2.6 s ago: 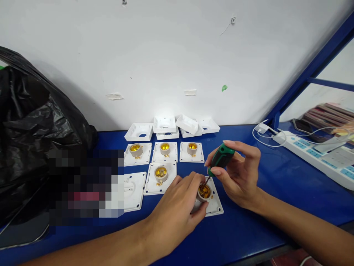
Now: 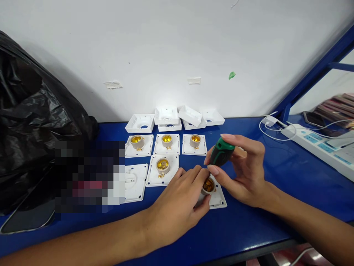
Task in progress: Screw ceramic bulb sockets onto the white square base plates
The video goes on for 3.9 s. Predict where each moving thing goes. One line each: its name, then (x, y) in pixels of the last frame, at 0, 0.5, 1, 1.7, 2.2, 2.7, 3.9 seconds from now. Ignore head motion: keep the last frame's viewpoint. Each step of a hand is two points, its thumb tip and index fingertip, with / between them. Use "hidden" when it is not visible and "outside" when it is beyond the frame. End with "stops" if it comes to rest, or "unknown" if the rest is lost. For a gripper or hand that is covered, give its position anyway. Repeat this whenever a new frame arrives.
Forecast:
green and black screwdriver: (220, 155) (218, 160) (216, 167) (217, 165) (217, 166) (217, 167) (216, 172)
left hand: (207, 195)/(213, 184) (206, 194)/(210, 190) (205, 194)/(209, 198) (205, 194)/(211, 196) (205, 193)/(209, 198) (204, 193)/(208, 198) (209, 196)/(217, 188)
right hand: (210, 173)/(229, 139) (210, 179)/(229, 148) (208, 186)/(227, 159) (209, 186)/(226, 159) (210, 187)/(226, 159) (211, 185)/(224, 160) (211, 190)/(218, 168)

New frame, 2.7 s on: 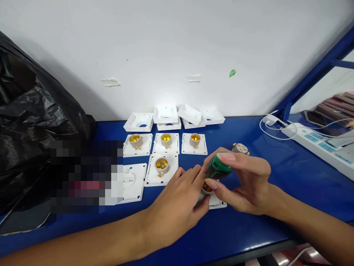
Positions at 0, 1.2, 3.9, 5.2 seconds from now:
green and black screwdriver: (217, 167) (216, 172) (211, 190) (214, 187)
left hand: (203, 193)/(208, 198) (209, 195)/(217, 188) (207, 199)/(214, 192) (207, 197)/(212, 189)
right hand: (211, 185)/(225, 160) (210, 190)/(218, 169) (209, 199)/(192, 195) (213, 195)/(197, 192)

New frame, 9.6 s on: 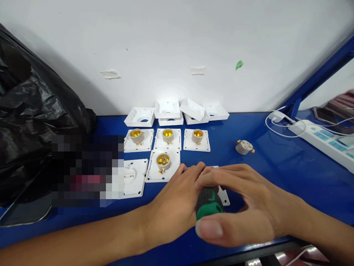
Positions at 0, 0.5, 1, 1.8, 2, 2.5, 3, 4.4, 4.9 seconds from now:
green and black screwdriver: (208, 205) (207, 211) (204, 214) (201, 223) (201, 225) (199, 229) (197, 232) stops
left hand: (209, 201)/(217, 190) (209, 198)/(222, 185) (210, 204)/(218, 177) (211, 206)/(220, 177) (208, 203)/(220, 175) (207, 198)/(219, 174) (208, 199)/(217, 175) (209, 201)/(218, 174) (207, 199)/(219, 179)
right hand: (216, 213)/(198, 192) (209, 221)/(197, 196) (207, 219)/(193, 193) (201, 212)/(199, 199) (202, 213)/(198, 201) (203, 220)/(198, 207) (201, 220)/(195, 208) (201, 222)/(198, 211) (203, 219)/(194, 209)

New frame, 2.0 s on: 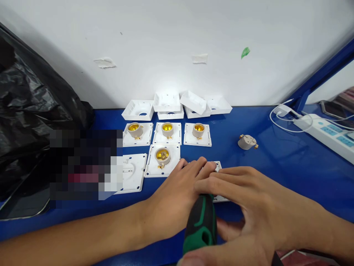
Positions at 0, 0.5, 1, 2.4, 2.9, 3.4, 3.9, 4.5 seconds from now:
green and black screwdriver: (201, 222) (199, 227) (197, 230) (198, 229) (199, 230) (199, 230) (198, 231) (194, 230)
right hand: (202, 210)/(198, 198) (203, 218)/(198, 204) (201, 218)/(195, 205) (201, 220)/(198, 209) (204, 217)/(194, 206) (202, 218)/(192, 203) (202, 219)/(196, 210) (201, 224)/(201, 223)

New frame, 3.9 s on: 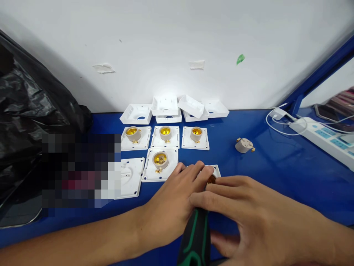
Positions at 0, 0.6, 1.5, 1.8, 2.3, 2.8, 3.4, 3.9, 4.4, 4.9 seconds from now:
green and black screwdriver: (195, 237) (191, 236) (228, 169) (245, 166) (248, 159) (254, 156) (265, 162) (263, 172) (273, 174) (267, 176)
left hand: (206, 202)/(218, 174) (210, 209)/(217, 177) (209, 195)/(217, 184) (208, 194)/(214, 186) (206, 193)/(213, 184) (205, 192)/(212, 186) (204, 192)/(212, 186) (205, 192)/(212, 185) (205, 193)/(213, 184) (205, 192)/(213, 182)
right hand: (199, 225)/(193, 216) (198, 231)/(198, 229) (219, 184)/(218, 163) (224, 177)/(245, 161) (221, 155)/(237, 151) (230, 152)/(250, 141) (237, 155)/(255, 153) (233, 161)/(252, 167) (240, 164)/(262, 168) (235, 168)/(257, 171)

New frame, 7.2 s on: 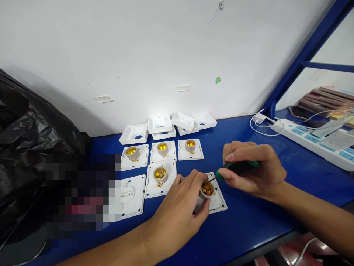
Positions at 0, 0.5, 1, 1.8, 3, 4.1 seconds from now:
green and black screwdriver: (236, 168) (232, 160) (235, 161) (232, 167) (222, 166) (222, 168)
right hand: (216, 170)/(229, 168) (213, 162)/(226, 157) (213, 165)/(228, 159) (212, 168)/(223, 166) (209, 180)/(214, 153) (210, 179)/(216, 155)

